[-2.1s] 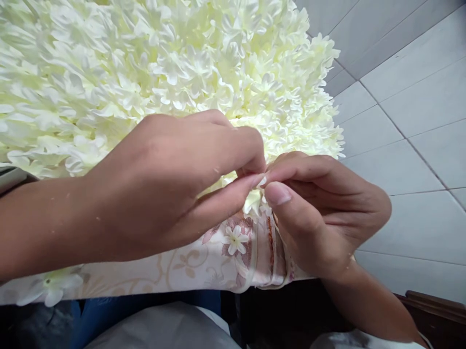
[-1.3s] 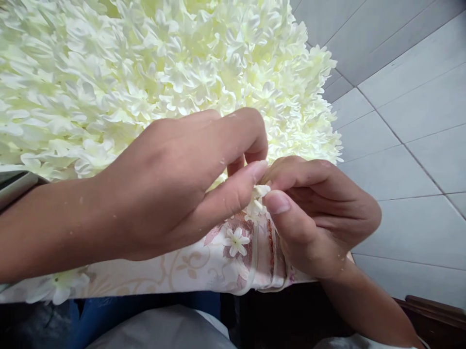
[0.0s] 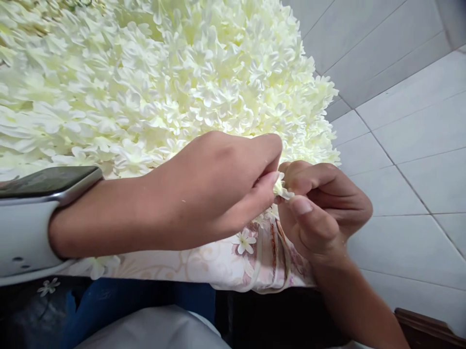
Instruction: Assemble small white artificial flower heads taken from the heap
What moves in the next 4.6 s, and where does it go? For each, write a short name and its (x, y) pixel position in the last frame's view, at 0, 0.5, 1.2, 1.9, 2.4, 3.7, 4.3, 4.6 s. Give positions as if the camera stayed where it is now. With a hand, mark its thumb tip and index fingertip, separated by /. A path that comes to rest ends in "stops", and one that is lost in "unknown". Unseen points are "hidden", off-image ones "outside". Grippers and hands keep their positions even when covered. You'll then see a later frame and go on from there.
small white artificial flower head: (281, 188) (289, 163) (289, 140) (289, 111) (295, 138) (291, 151) (304, 173) (304, 176)
small white artificial flower head: hidden hidden hidden (314, 158) (308, 157) (212, 238) stops
left hand: (270, 177)/(255, 194) (276, 145)/(266, 166) (278, 172)/(262, 182) (286, 95)/(259, 120) (285, 133)/(276, 144) (295, 157)/(277, 156) (300, 172)/(304, 184) (294, 179)/(302, 193)
right hand: (284, 194)/(289, 206) (322, 159)/(302, 173) (271, 188)/(275, 197) (306, 173)/(303, 182) (293, 177)/(297, 171) (273, 180)/(287, 178) (288, 184)/(290, 187) (290, 187)/(291, 192)

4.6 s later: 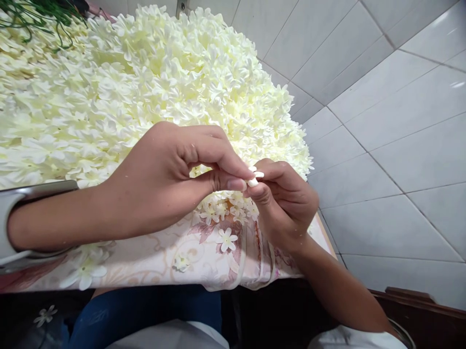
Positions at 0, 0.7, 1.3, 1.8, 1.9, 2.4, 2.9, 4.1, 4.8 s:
small white artificial flower head: (253, 176) (257, 185) (254, 177) (249, 177) (249, 177) (249, 184) (247, 188) (240, 182) (243, 188)
left hand: (245, 179)/(250, 190) (251, 189)/(255, 199) (240, 180)/(240, 194) (237, 180)/(231, 191) (235, 181)/(232, 194) (246, 187)/(236, 199) (234, 184)/(232, 194) (237, 185)/(226, 194) (235, 186)/(225, 203)
right hand: (246, 187)/(249, 190) (246, 193)/(251, 202) (245, 187)/(254, 189) (243, 192)/(250, 191) (243, 194)/(250, 193) (241, 200)/(251, 201) (250, 201)/(255, 206) (239, 188)/(244, 199) (241, 194)/(246, 210)

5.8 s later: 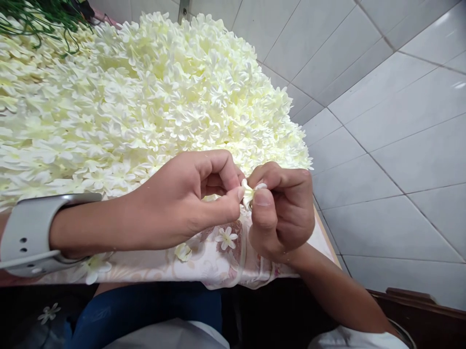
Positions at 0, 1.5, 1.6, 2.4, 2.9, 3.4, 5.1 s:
small white artificial flower head: (249, 193) (243, 190) (244, 190) (248, 195) (248, 190) (247, 178) (229, 224)
left hand: (241, 202)/(233, 204) (241, 200)/(220, 212) (241, 202)/(226, 213) (243, 209)/(225, 213) (230, 195)/(241, 204) (242, 182)/(243, 193) (234, 206)/(226, 224)
right hand: (259, 193)/(260, 197) (244, 187)/(247, 196) (247, 187)/(250, 198) (242, 191)/(246, 194) (251, 190)/(256, 196) (234, 191)/(250, 187) unknown

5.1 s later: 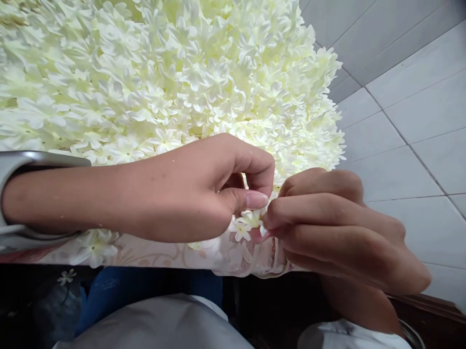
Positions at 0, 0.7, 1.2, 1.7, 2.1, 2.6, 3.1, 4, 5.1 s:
small white artificial flower head: (256, 217) (259, 229) (260, 200) (270, 182) (270, 181) (276, 195) (267, 208) (265, 139) (287, 169)
thin flower stem pin: hidden (274, 210) (246, 167) hidden hidden hidden hidden hidden (303, 170)
left hand: (261, 195)/(252, 217) (259, 210)/(261, 227) (268, 183)/(260, 199) (260, 164)/(261, 182) (268, 166)/(261, 186) (272, 177)/(262, 197) (265, 187)/(251, 206) (264, 125)/(255, 144) (291, 169)/(276, 181)

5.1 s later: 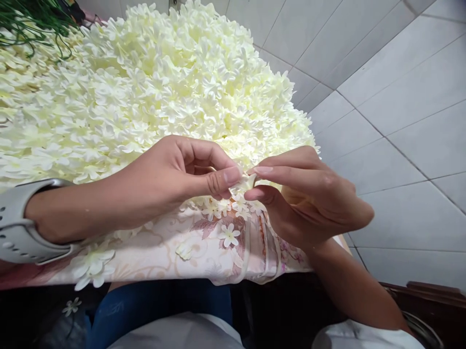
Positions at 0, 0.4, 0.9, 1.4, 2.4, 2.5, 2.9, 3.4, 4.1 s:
left hand: (246, 181)/(239, 191) (249, 183)/(245, 194) (250, 183)/(244, 181) (257, 199)/(247, 195) (257, 208)/(245, 201) (256, 205)/(245, 200) (254, 204)/(247, 200) (260, 200)/(246, 195) (248, 194)/(246, 203)
right hand: (241, 188)/(253, 186) (250, 184)/(269, 180) (240, 191)/(249, 180) (236, 201)/(252, 191) (238, 201)/(253, 193) (239, 202)/(253, 194) (236, 205)/(251, 197) (244, 192)/(247, 189) (242, 194)/(247, 199)

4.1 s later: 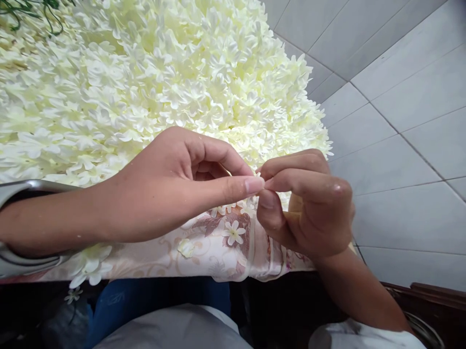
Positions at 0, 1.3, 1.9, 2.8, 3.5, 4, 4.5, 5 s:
small white artificial flower head: (258, 176) (248, 178) (246, 145) (256, 169) (261, 166) (263, 165) (262, 165) (254, 176)
left hand: (262, 190)/(258, 201) (231, 170)/(226, 188) (243, 149)/(232, 159) (264, 182)/(256, 179) (266, 180)/(259, 179) (270, 179)/(260, 180) (273, 183)/(262, 179) (259, 179)/(248, 187)
right hand: (251, 190)/(260, 196) (257, 181)/(266, 193) (276, 148)/(279, 152) (252, 182)/(269, 163) (246, 192)/(270, 170) (252, 188)/(272, 180) (254, 188)/(267, 186) (261, 183)/(271, 187)

